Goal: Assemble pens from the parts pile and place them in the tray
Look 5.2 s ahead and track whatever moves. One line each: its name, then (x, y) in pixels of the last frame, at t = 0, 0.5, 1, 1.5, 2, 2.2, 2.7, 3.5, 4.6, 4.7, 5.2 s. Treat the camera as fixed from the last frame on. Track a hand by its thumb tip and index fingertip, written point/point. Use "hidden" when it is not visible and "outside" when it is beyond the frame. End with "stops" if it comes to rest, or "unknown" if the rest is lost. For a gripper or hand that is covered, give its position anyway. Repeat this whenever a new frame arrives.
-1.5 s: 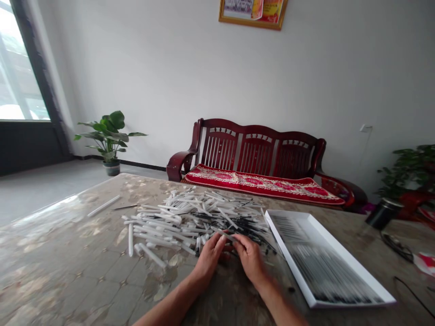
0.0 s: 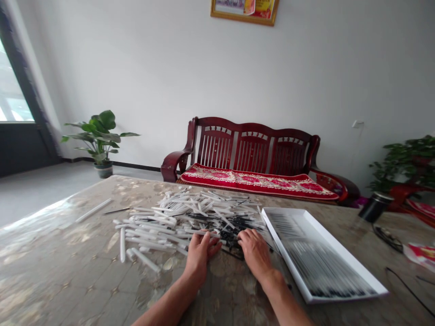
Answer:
translucent pen barrel: (207, 234) (207, 233) (209, 233) (212, 237) stops
small pen tip: hidden hidden hidden hidden hidden hidden hidden (259, 234) (234, 238) stops
left hand: (211, 230)/(206, 233) (209, 228)/(205, 232) (217, 232)/(211, 234) (218, 234)/(216, 239) (227, 239)/(224, 243) (223, 237)/(220, 239) (222, 237)/(219, 238) (221, 236)/(218, 237) (224, 236)/(220, 237) stops
right hand: (242, 240)/(238, 242) (245, 240)/(238, 241) (241, 242)/(235, 242) (241, 240)/(229, 240) (239, 238)/(239, 242) (252, 235)/(252, 242) (266, 245)/(264, 243) (261, 238)/(256, 236) (235, 237)/(234, 238) (235, 238)/(234, 239) (237, 233)/(235, 247)

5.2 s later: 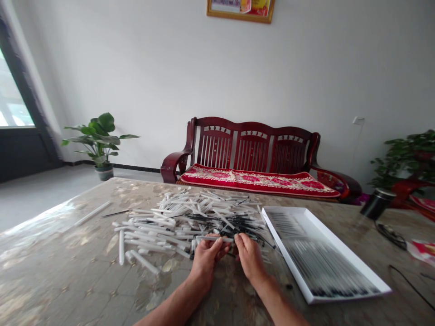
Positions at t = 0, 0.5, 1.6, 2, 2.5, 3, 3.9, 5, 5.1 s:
translucent pen barrel: (215, 238) (215, 238) (221, 234) (227, 258) (213, 233) (214, 234) (213, 234) stops
black pen end plug: hidden hidden hidden hidden (229, 243) (233, 235) hidden hidden hidden
left hand: (225, 238)/(219, 239) (225, 238)/(221, 239) (226, 237)/(225, 240) (230, 245)/(230, 256) (214, 231)/(210, 233) (216, 232)/(213, 233) (216, 231)/(211, 233) (219, 234)/(217, 238) (219, 234)/(216, 238)
right hand: (237, 234)/(234, 248) (235, 235)/(235, 246) (242, 228)/(241, 248) (239, 231)/(236, 243) (234, 246)/(227, 251) (235, 233)/(234, 233) (241, 238)/(238, 236) (256, 225)/(255, 223) (256, 226)/(255, 223)

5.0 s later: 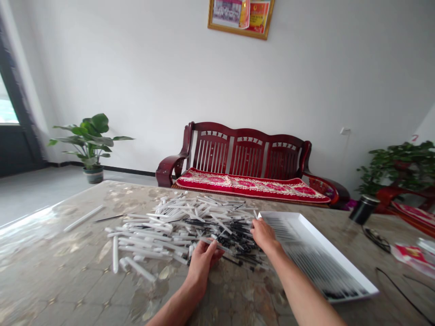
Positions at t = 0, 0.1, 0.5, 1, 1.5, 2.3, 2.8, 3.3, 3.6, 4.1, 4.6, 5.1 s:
translucent pen barrel: (209, 242) (209, 242) (210, 241) (213, 242) (214, 244) (224, 252) (288, 220) (275, 217) (274, 214) hidden hidden hidden
clear pen cap: hidden hidden (258, 227) (231, 244) (229, 246) (239, 257) hidden hidden hidden hidden hidden hidden
translucent pen barrel: hidden hidden hidden hidden hidden hidden hidden hidden hidden (226, 228) (218, 241) (206, 243)
left hand: (218, 239)/(215, 244) (218, 239)/(215, 243) (215, 238)/(211, 241) (217, 240)/(212, 243) (219, 242)/(216, 244) (230, 250)/(224, 250) (226, 248)/(220, 244) (223, 248)/(220, 248) (224, 250)/(221, 250) (219, 253)/(222, 252) (220, 243)/(219, 241) (206, 236)/(205, 240)
right hand: (253, 230)/(252, 228) (253, 231)/(252, 228) (262, 232)/(258, 232) (239, 246)/(233, 245) (237, 248)/(231, 247) (243, 258)/(238, 259) (295, 222)/(291, 220) (285, 219)/(281, 217) (283, 216)/(279, 214) (229, 224)/(229, 225) (227, 239)/(223, 240) (236, 253)/(230, 254)

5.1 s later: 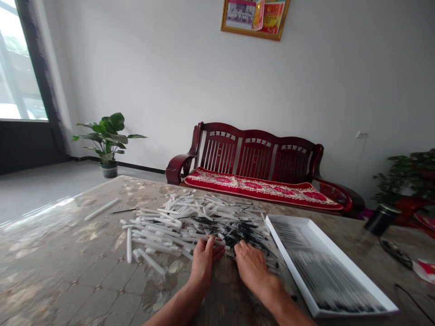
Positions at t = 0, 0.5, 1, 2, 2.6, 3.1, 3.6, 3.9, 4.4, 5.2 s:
translucent pen barrel: (214, 242) (214, 240) (221, 246) (210, 236) (213, 239) (215, 241) (216, 241) (215, 240) (217, 242) (218, 242)
left hand: (215, 234)/(213, 239) (213, 236)/(212, 240) (224, 240)/(221, 245) (212, 233)/(211, 235) (220, 239)/(218, 238) (223, 241)/(220, 240) (224, 242)/(221, 240) (221, 241)/(219, 239) (225, 242)/(221, 241) (228, 242)/(223, 243)
right hand: (243, 254)/(237, 255) (242, 251)/(238, 253) (240, 250)/(236, 254) (223, 257)/(216, 257) (240, 240)/(238, 240) (238, 242)/(236, 240) (240, 240)/(237, 241) (240, 239)/(241, 241) (236, 243)/(236, 242) (236, 245)/(234, 246)

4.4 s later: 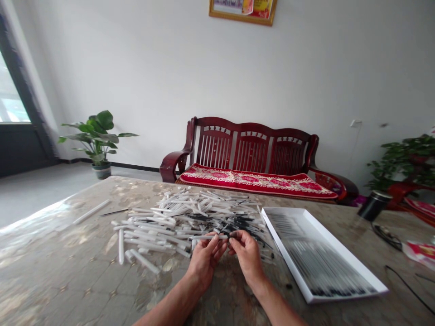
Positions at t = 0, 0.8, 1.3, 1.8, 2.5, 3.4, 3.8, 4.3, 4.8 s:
translucent pen barrel: (211, 237) (212, 238) (214, 238) (214, 238) (216, 240) (216, 239) (218, 239) (222, 251) (212, 234)
left hand: (219, 237)/(215, 236) (221, 237)/(217, 238) (223, 239)/(219, 238) (223, 238)/(219, 239) (223, 237)/(219, 239) (223, 238)/(219, 241) (224, 239)/(220, 240) (230, 242)/(236, 258) (220, 233)/(219, 233)
right hand: (229, 238)/(230, 236) (230, 239)/(228, 241) (232, 236)/(230, 249) (231, 242)/(228, 249) (231, 239)/(230, 255) (231, 239)/(231, 252) (233, 234)/(230, 253) (239, 237)/(242, 249) (256, 231)/(251, 222)

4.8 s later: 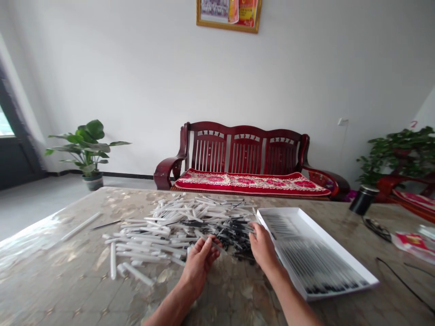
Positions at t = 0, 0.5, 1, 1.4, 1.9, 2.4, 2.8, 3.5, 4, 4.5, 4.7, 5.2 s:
translucent pen barrel: (207, 240) (203, 240) (201, 241) (203, 240) (208, 244) (223, 252) (285, 221) (276, 213) hidden hidden hidden hidden
clear pen cap: hidden hidden (237, 216) (231, 227) (226, 247) (236, 258) hidden hidden hidden hidden hidden hidden
translucent pen barrel: hidden hidden hidden hidden hidden hidden hidden hidden hidden (222, 218) (228, 225) (217, 245)
left hand: (214, 238)/(214, 239) (209, 238)/(211, 239) (209, 237)/(211, 240) (210, 238)/(207, 240) (210, 243)/(209, 244) (222, 251)/(221, 251) (234, 260)/(232, 257) (236, 279)/(242, 278) (233, 286)/(242, 279) (234, 260)/(234, 265) (234, 257)/(233, 261) (224, 247)/(226, 249)
right hand: (252, 233)/(247, 224) (246, 228)/(239, 222) (240, 219)/(236, 218) (237, 230)/(229, 227) (231, 250)/(220, 244) (234, 262)/(225, 259) (289, 223)/(284, 221) (286, 214)/(280, 212) (226, 217)/(223, 215) (231, 220)/(227, 222) (238, 228)/(234, 229) (233, 261)/(222, 252)

